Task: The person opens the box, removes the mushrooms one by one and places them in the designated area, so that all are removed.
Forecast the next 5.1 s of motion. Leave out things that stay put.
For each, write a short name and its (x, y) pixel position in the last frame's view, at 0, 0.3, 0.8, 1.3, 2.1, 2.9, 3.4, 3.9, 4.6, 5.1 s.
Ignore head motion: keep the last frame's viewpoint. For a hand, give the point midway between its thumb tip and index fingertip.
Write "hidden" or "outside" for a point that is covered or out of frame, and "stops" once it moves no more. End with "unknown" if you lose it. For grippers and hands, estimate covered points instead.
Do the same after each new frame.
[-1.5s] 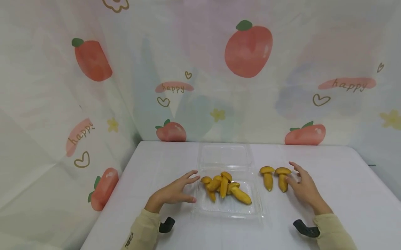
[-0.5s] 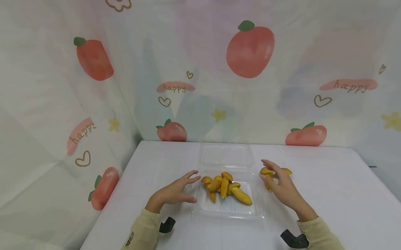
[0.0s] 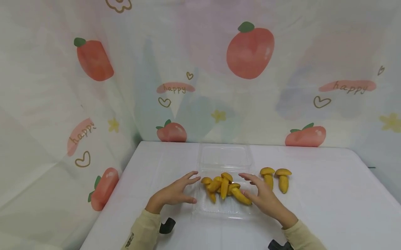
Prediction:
yellow mushroom: (239, 194) (239, 194) (238, 192) (237, 198) (238, 201) (240, 201) (241, 191) (247, 186) (257, 176) (263, 171)
right hand: (246, 182) (243, 184) (243, 190) (243, 190) (244, 195) (245, 195) (244, 189) (249, 180) (260, 172) (267, 169)

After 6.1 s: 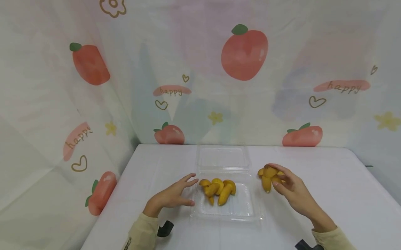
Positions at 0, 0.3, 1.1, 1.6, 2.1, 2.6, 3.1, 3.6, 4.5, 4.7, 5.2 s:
yellow mushroom: (273, 174) (282, 174) (296, 175) (300, 176) (301, 179) stops
right hand: (276, 173) (286, 170) (301, 170) (305, 171) (306, 176) (306, 179) (306, 179) (308, 178) (313, 173) (313, 171) (305, 167)

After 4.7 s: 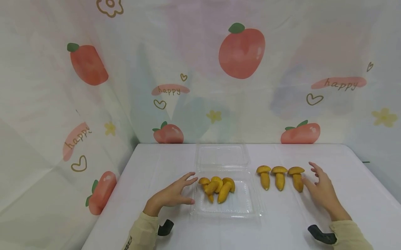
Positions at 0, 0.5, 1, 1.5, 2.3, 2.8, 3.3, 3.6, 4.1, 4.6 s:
yellow mushroom: (226, 190) (226, 190) (226, 190) (226, 190) (226, 190) (226, 190) (224, 189) (224, 189) (226, 183) (236, 177)
right hand: (311, 168) (303, 164) (289, 166) (274, 171) (241, 181) (232, 184) (230, 187) (231, 187) (234, 182) (242, 175)

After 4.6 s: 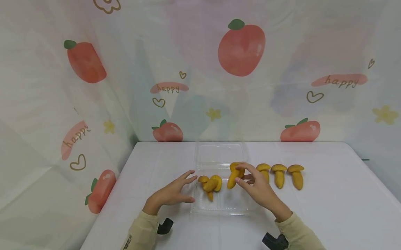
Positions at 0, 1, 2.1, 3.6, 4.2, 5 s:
yellow mushroom: (235, 175) (245, 171) (256, 163) (282, 164) (294, 166) (314, 169)
right hand: (241, 173) (255, 170) (263, 156) (290, 162) (301, 164) (319, 165)

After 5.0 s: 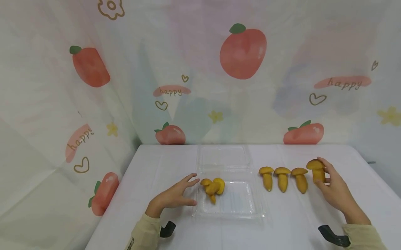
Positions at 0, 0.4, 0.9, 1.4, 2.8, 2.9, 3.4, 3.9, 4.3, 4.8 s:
yellow mushroom: (318, 172) (324, 174) (322, 181) (321, 180) stops
right hand: (322, 168) (329, 170) (330, 175) (328, 175) (334, 174) (334, 173) (326, 167) (305, 167) (287, 168) (254, 171)

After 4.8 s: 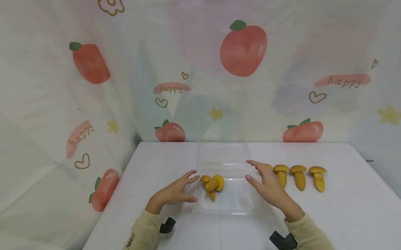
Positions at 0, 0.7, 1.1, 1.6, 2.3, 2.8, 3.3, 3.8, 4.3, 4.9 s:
yellow mushroom: (215, 183) (215, 183) (215, 184) (222, 178) (238, 175) (255, 175) (274, 165) (292, 163) (309, 161) (319, 164)
right hand: (253, 168) (220, 185) (218, 188) (233, 183) (244, 171) (260, 171) (278, 164) (296, 161) (312, 159) (324, 160)

